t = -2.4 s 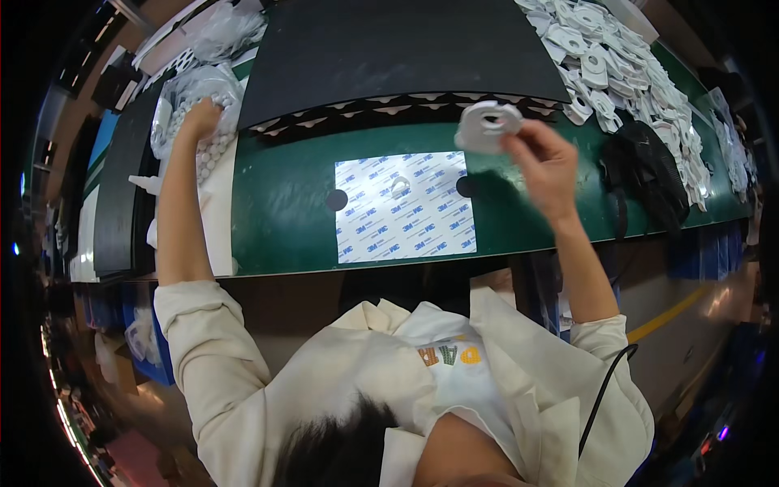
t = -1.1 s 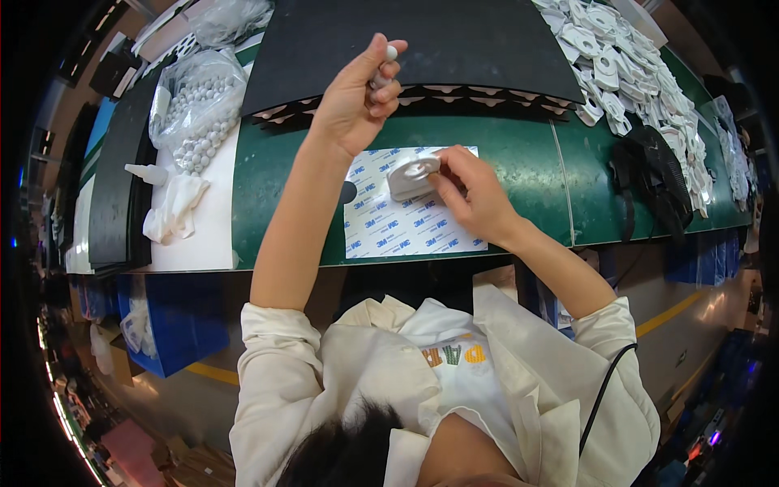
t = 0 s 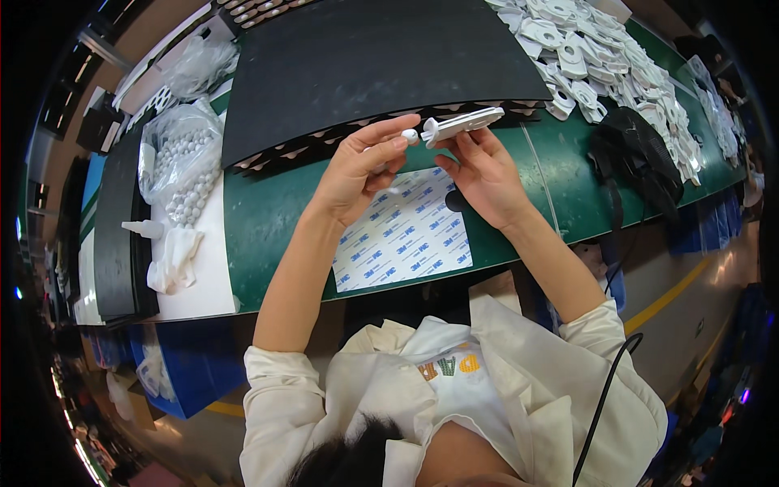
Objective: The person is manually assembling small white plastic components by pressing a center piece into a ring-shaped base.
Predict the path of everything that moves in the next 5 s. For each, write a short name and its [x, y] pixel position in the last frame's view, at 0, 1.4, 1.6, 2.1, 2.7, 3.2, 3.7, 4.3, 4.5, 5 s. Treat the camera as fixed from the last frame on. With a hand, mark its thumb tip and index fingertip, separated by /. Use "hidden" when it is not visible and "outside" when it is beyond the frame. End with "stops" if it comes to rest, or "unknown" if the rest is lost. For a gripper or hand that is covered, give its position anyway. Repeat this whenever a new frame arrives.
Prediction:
white plastic ring base: [463, 124] [272, 78] [248, 90] stops
white plastic ring base: [589, 102] [589, 102] [589, 102] [589, 102] [589, 102] [589, 102] [565, 117] [475, 153] [393, 191] [393, 196]
handful of small white ball caps: [409, 136] [370, 140] hidden hidden hidden hidden [332, 117] [370, 116] [369, 114] [363, 113]
left hand: [409, 142]/[413, 120] [407, 132]/[404, 123] [392, 134]/[391, 134] [243, 115]/[246, 127] [222, 149]/[224, 170] [216, 147]/[219, 167] [323, 100]/[341, 86] [361, 97]/[386, 103] [365, 97]/[380, 84] [359, 98]/[374, 91]
right hand: [468, 132]/[453, 120] [279, 69]/[284, 53] [256, 81]/[264, 77] [360, 40]/[355, 25] [525, 78]/[537, 66] [543, 72]/[551, 61] [553, 129]/[567, 130] [505, 163]/[495, 147] [414, 193]/[406, 182] [411, 195]/[407, 184]

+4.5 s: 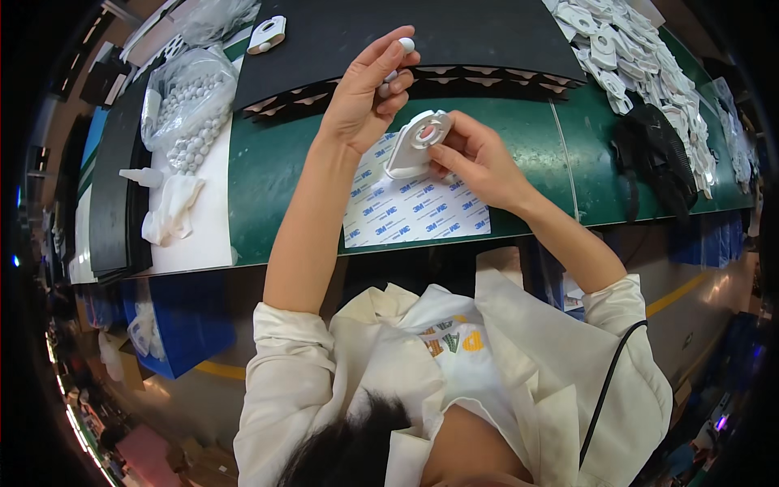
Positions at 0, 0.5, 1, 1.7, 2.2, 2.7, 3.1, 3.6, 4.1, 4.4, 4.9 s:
white plastic ring base: [417, 144] [416, 149] [412, 161] [505, 80] [496, 75] outside [306, 18] stops
white plastic ring base: hidden hidden hidden hidden hidden hidden hidden [609, 50] [604, 54] [615, 52] [423, 146]
handful of small white ball caps: [397, 63] [391, 62] [403, 58] [428, 91] [408, 97] [385, 81] [408, 116] [405, 118] [426, 79] [428, 69] [400, 47]
left hand: [396, 45]/[411, 36] [390, 45]/[405, 41] [405, 55]/[412, 37] [451, 90]/[456, 78] [459, 102]/[458, 86] [429, 69]/[426, 65] [433, 90]/[445, 80] [429, 71]/[440, 83] [421, 65]/[439, 69] [426, 68]/[431, 62] [395, 46]/[407, 39]
right hand: [436, 150]/[429, 139] [432, 153]/[428, 141] [432, 161]/[424, 145] [503, 91]/[489, 77] [499, 89]/[485, 75] [418, 1]/outside [313, 8]/[321, 5] [533, 6]/outside [609, 61]/[611, 59] [626, 57]/[613, 44] [445, 149]/[441, 136]

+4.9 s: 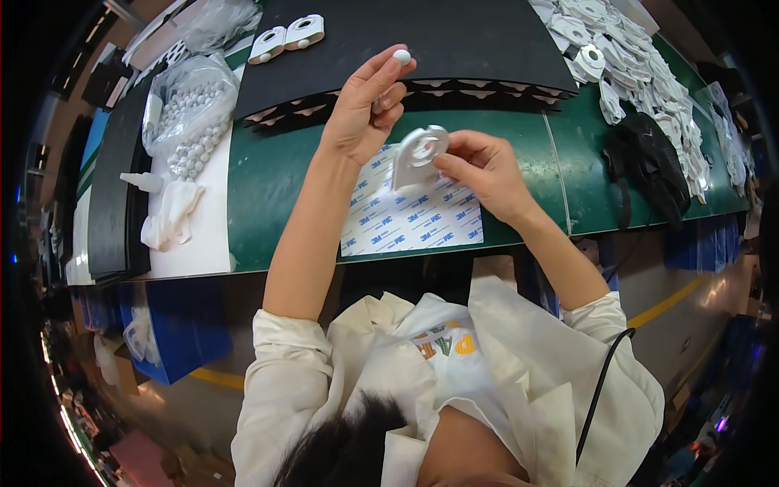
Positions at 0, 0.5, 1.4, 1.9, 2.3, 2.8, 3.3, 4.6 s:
white plastic ring base: [419, 157] [409, 168] [486, 102] [501, 96] [498, 95] [493, 93] [419, 25] [344, 20]
handful of small white ball caps: [398, 61] [397, 62] [420, 73] [438, 94] [438, 95] [397, 107] hidden [423, 93]
left hand: [393, 60]/[405, 53] [390, 60]/[403, 54] [412, 71]/[427, 70] [439, 96]/[443, 89] [441, 100]/[445, 87] [452, 120]/[446, 96] [437, 92]/[429, 84] [421, 79]/[432, 88]
right hand: [441, 160]/[436, 148] [429, 167]/[426, 157] [486, 112]/[471, 99] [503, 107]/[488, 91] [499, 106]/[487, 90] [497, 105]/[484, 91] [447, 33]/[441, 22] [573, 76]/[579, 77]

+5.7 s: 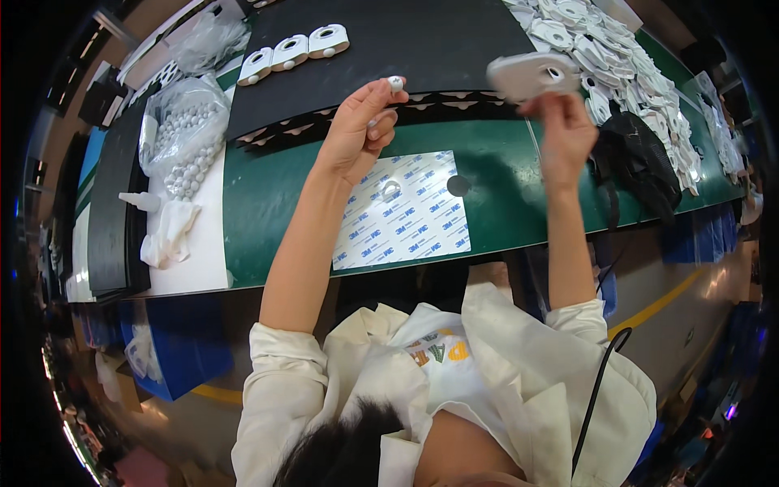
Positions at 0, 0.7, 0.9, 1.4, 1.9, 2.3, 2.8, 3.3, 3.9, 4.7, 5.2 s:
white plastic ring base: [533, 75] [401, 175] [401, 175] [440, 136] [480, 106] [461, 103] [395, 25] [370, 33] stops
white plastic ring base: [576, 120] [576, 120] [576, 120] [576, 120] [576, 120] [576, 120] [576, 120] [576, 120] [579, 118] [400, 171] [398, 182]
handful of small white ball caps: [394, 85] [387, 80] [386, 79] [401, 84] [431, 113] [415, 122] [396, 133] [398, 117] [400, 97] [384, 74] [382, 73]
left hand: [391, 84]/[405, 83] [381, 81]/[393, 75] [378, 80]/[393, 73] [398, 91]/[404, 77] [433, 121]/[430, 107] [442, 142]/[434, 118] [420, 105]/[424, 100] [409, 111]/[414, 100] [395, 93]/[407, 87] [375, 81]/[384, 67] [372, 80]/[384, 67]
right hand: [549, 94]/[541, 91] [421, 178]/[417, 168] [422, 179]/[418, 168] [445, 144]/[436, 132] [481, 116]/[470, 102] [470, 119]/[457, 105] [408, 20]/[415, 7] [428, 25]/[426, 20] [582, 115]/[593, 108] [419, 174]/[414, 166] [420, 179]/[415, 171]

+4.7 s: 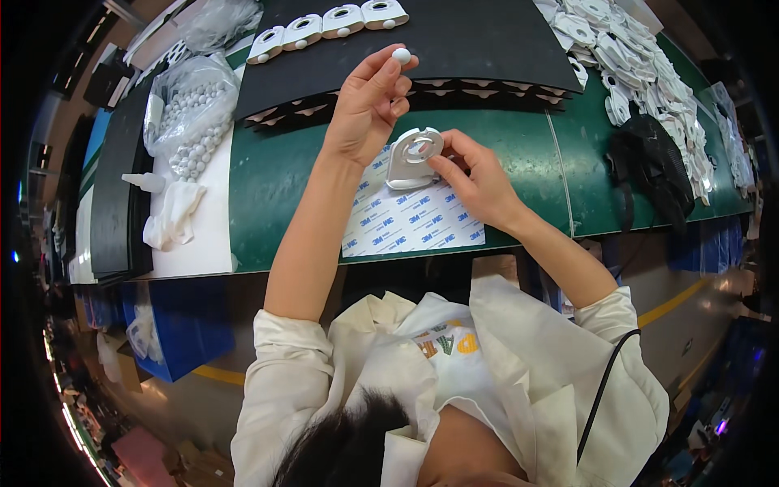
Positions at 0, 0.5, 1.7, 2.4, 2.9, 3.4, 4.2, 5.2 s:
white plastic ring base: [414, 158] [411, 169] [503, 97] [460, 15] [429, 11] stops
handful of small white ball caps: [400, 56] [398, 55] [449, 102] hidden hidden hidden hidden hidden
left hand: [391, 63]/[400, 49] [387, 62]/[400, 49] [453, 110]/[456, 93] [445, 101]/[426, 64] [424, 76]/[425, 73] [165, 69]/[162, 71] [208, 89]/[190, 85] [201, 86]/[199, 80]
right hand: [433, 162]/[428, 153] [433, 167]/[428, 158] [503, 104]/[490, 89] [480, 24]/[471, 11] [440, 3]/[444, 3] [580, 69]/[582, 73] [607, 79]/[608, 80] [595, 78]/[614, 79]

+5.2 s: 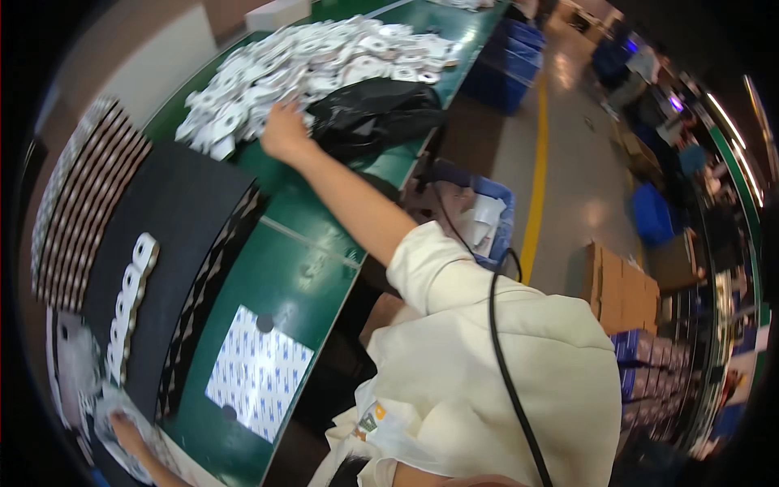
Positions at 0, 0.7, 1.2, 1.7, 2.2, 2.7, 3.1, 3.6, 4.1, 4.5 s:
white plastic ring base: hidden [267, 90] [262, 85] [227, 346] [235, 353] [238, 358] [216, 276] [215, 278] [214, 282] [191, 297]
handful of small white ball caps: hidden hidden [150, 378] [176, 354] [175, 355] [178, 351] [188, 337] [194, 338] [194, 339] [196, 345]
left hand: [119, 405]/[114, 401] [97, 379]/[95, 367] [131, 366]/[130, 351] [145, 344]/[156, 322] [152, 341]/[155, 325] [163, 338]/[160, 320] [192, 327]/[190, 313] [208, 326]/[198, 315] [218, 328]/[201, 321] [224, 327]/[208, 337]
right hand: [279, 127]/[292, 106] [278, 91]/[280, 93] [267, 94]/[269, 97] [237, 342]/[232, 338] [241, 345]/[236, 341] [244, 346]/[234, 344] [222, 281]/[210, 281] [221, 281]/[209, 278] [221, 283]/[209, 281] [198, 293]/[187, 288]

